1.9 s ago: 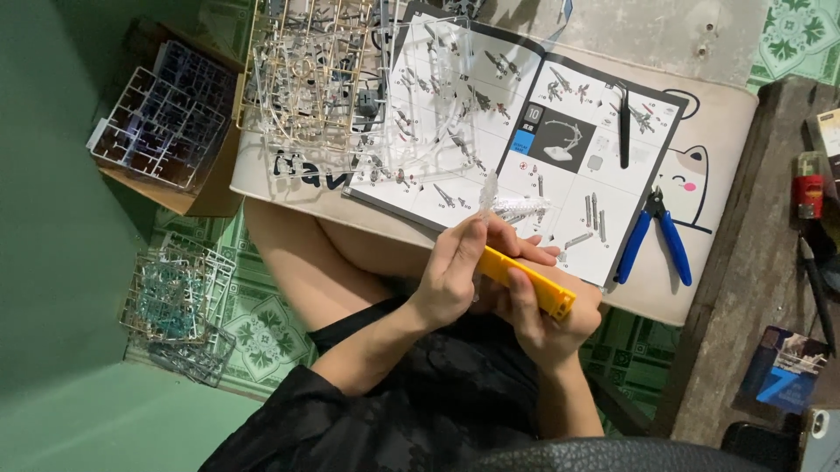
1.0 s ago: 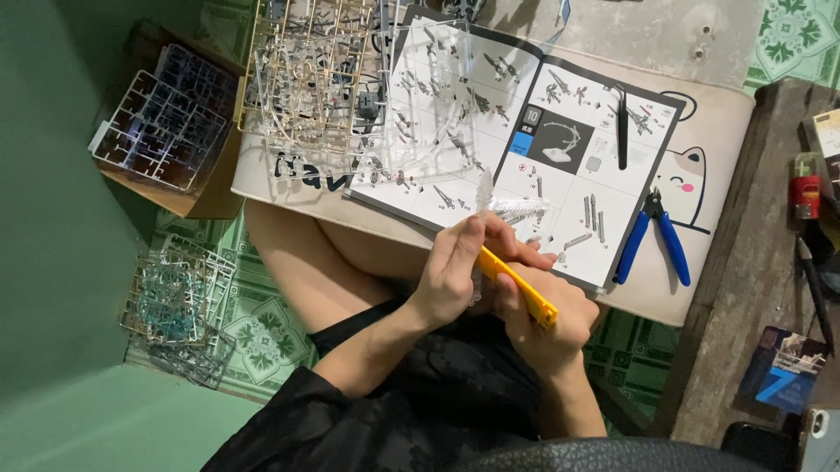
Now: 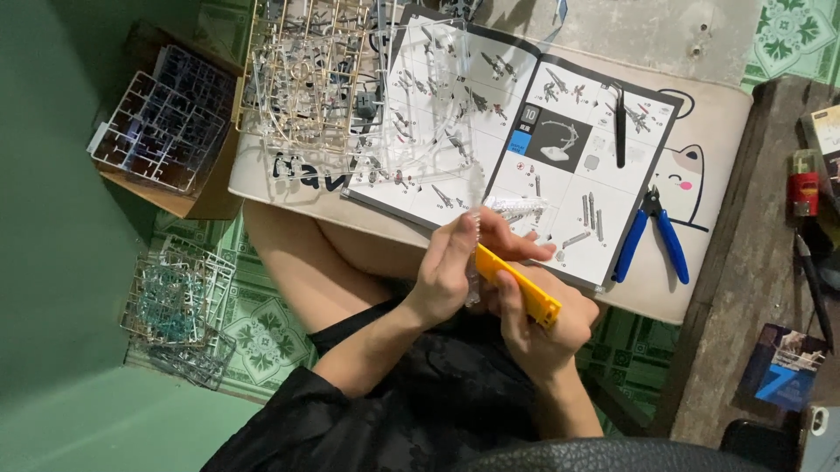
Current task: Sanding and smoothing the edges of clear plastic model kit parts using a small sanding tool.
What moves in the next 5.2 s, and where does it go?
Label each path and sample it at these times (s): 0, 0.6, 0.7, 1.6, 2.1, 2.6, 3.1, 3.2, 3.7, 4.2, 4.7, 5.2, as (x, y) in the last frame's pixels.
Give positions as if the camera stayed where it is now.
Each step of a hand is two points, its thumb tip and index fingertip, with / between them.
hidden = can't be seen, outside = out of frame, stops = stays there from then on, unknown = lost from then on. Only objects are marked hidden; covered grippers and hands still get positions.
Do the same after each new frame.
yellow flat sanding tool: (518, 285) (519, 302) (521, 302) (525, 294) (530, 333) (514, 331) (518, 328) (548, 318) (530, 324) (541, 356) (526, 351) (511, 333)
long clear plastic arm part: (474, 233) (468, 231) (469, 224) (469, 233) (460, 242) (470, 243) (471, 243) (467, 237) (456, 220) (420, 227) (415, 235) (428, 250)
left hand: (462, 215)/(509, 245) (452, 217)/(494, 247) (456, 216)/(496, 249) (455, 213)/(501, 252) (441, 222)/(493, 269) (455, 234)/(501, 277) (457, 232)/(504, 269) (460, 225)/(501, 234) (461, 236)/(495, 218) (424, 240)/(449, 205) (428, 256)/(452, 218) (472, 283)/(483, 264)
right hand: (501, 267)/(496, 285) (499, 290)/(497, 288) (504, 290)/(499, 290) (502, 276)/(505, 317) (516, 323)/(508, 335) (493, 319)/(492, 338) (498, 322)/(501, 339) (533, 309)/(525, 304) (519, 317)/(512, 298) (521, 346)/(520, 328) (501, 339)/(512, 320) (495, 319)/(503, 302)

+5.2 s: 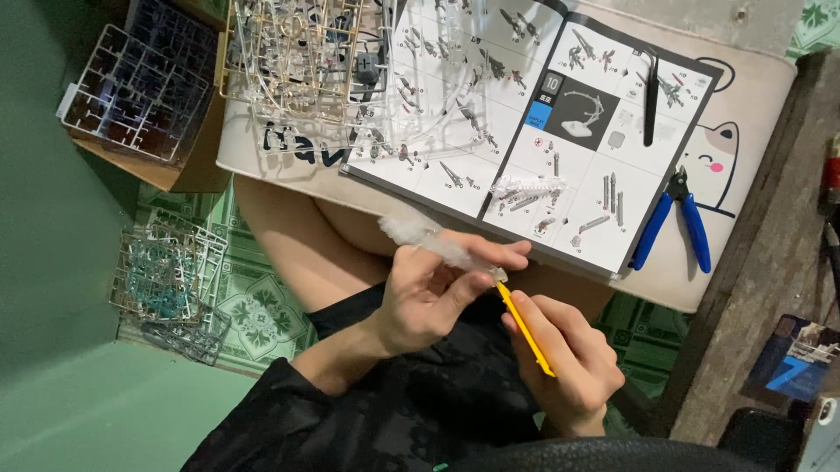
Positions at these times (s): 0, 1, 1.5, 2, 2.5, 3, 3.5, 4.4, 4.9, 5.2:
yellow flat sanding tool: (526, 330) (528, 332) (530, 324) (567, 345) (537, 341) (542, 335) (562, 306) (511, 306) (574, 332) (543, 337)
long clear plastic arm part: (441, 245) (439, 236) (440, 229) (438, 217) (438, 228) (436, 235) (448, 214) (453, 202) (432, 206) (426, 215)
left hand: (489, 283)/(501, 261) (483, 264)/(493, 252) (483, 260)/(492, 253) (454, 243)/(481, 236) (461, 259)/(485, 253) (466, 267)/(485, 262) (470, 243)/(489, 240) (472, 230)/(491, 242) (445, 232)/(468, 235) (447, 255)/(463, 250)
right hand: (510, 315)/(519, 297) (513, 309)/(523, 299) (515, 301)/(524, 292) (547, 333)/(552, 313) (524, 320)/(531, 312) (527, 315)/(540, 307) (550, 297)/(564, 261) (505, 300)/(519, 267) (564, 330)/(554, 305) (518, 339)/(531, 314)

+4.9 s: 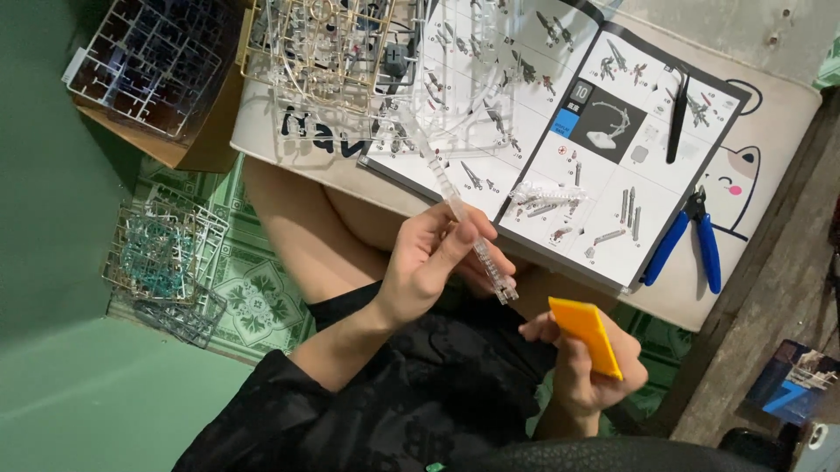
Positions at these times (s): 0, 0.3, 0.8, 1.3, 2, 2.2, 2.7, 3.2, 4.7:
yellow flat sanding tool: (585, 337) (555, 341) (527, 337) (517, 326) (511, 324) (514, 328) (520, 337) (519, 329) (529, 323)
long clear plastic arm part: (455, 203) (451, 212) (460, 210) (476, 199) (496, 220) (487, 225) (516, 253) (508, 219) (522, 202)
left hand: (468, 230)/(488, 235) (472, 254)/(484, 250) (474, 260)/(477, 253) (482, 258)/(486, 255) (472, 268)/(492, 273) (459, 257)/(489, 282) (477, 274)/(511, 313) (476, 244)/(492, 283) (490, 224)/(514, 272)
right hand: (575, 335)/(566, 309) (529, 341)/(544, 318) (518, 339)/(510, 328) (509, 330)/(497, 314) (495, 330)/(493, 325) (498, 334)/(496, 321) (507, 342)/(509, 317) (506, 332)/(516, 317) (511, 323)/(523, 307)

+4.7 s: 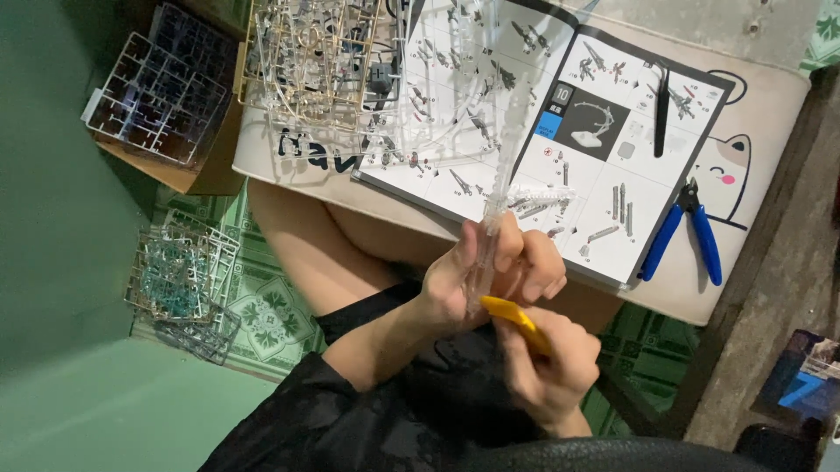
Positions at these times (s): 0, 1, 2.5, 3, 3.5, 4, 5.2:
yellow flat sanding tool: (518, 323) (560, 291) (537, 293) (531, 298) (527, 300) (613, 195) (592, 197)
long clear plastic arm part: (497, 203) (565, 189) (493, 157) (549, 171) (568, 188) (501, 124) (411, 161)
short clear plastic part: (545, 193) (545, 193) (545, 193) (545, 193) (545, 193) (545, 193) (517, 229)
left hand: (468, 225)/(494, 270) (519, 285)/(533, 238) (478, 265)/(470, 247) (482, 271)/(480, 247) (488, 273)/(483, 245) (482, 208)/(484, 200) (489, 210)/(488, 218)
right hand: (501, 323)/(511, 306) (533, 302)/(529, 290) (533, 291)/(541, 271) (533, 288)/(543, 280) (533, 296)/(542, 285) (615, 185)/(628, 172) (524, 245)/(525, 220)

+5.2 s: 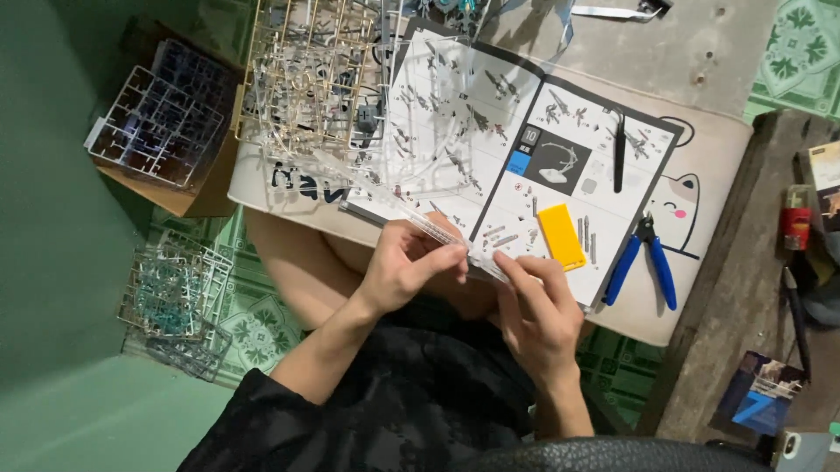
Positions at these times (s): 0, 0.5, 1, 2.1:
long clear plastic arm part: (390, 202) (414, 222) (421, 229) (408, 201)
short clear plastic part: (491, 266) (498, 284) (510, 287) (523, 281)
left hand: (463, 250)/(463, 256) (473, 277)/(475, 288) (483, 282)/(484, 298) (466, 261)/(473, 267)
right hand: (498, 280)/(498, 258) (503, 295)/(497, 272) (517, 294)/(507, 275) (512, 292)/(525, 268)

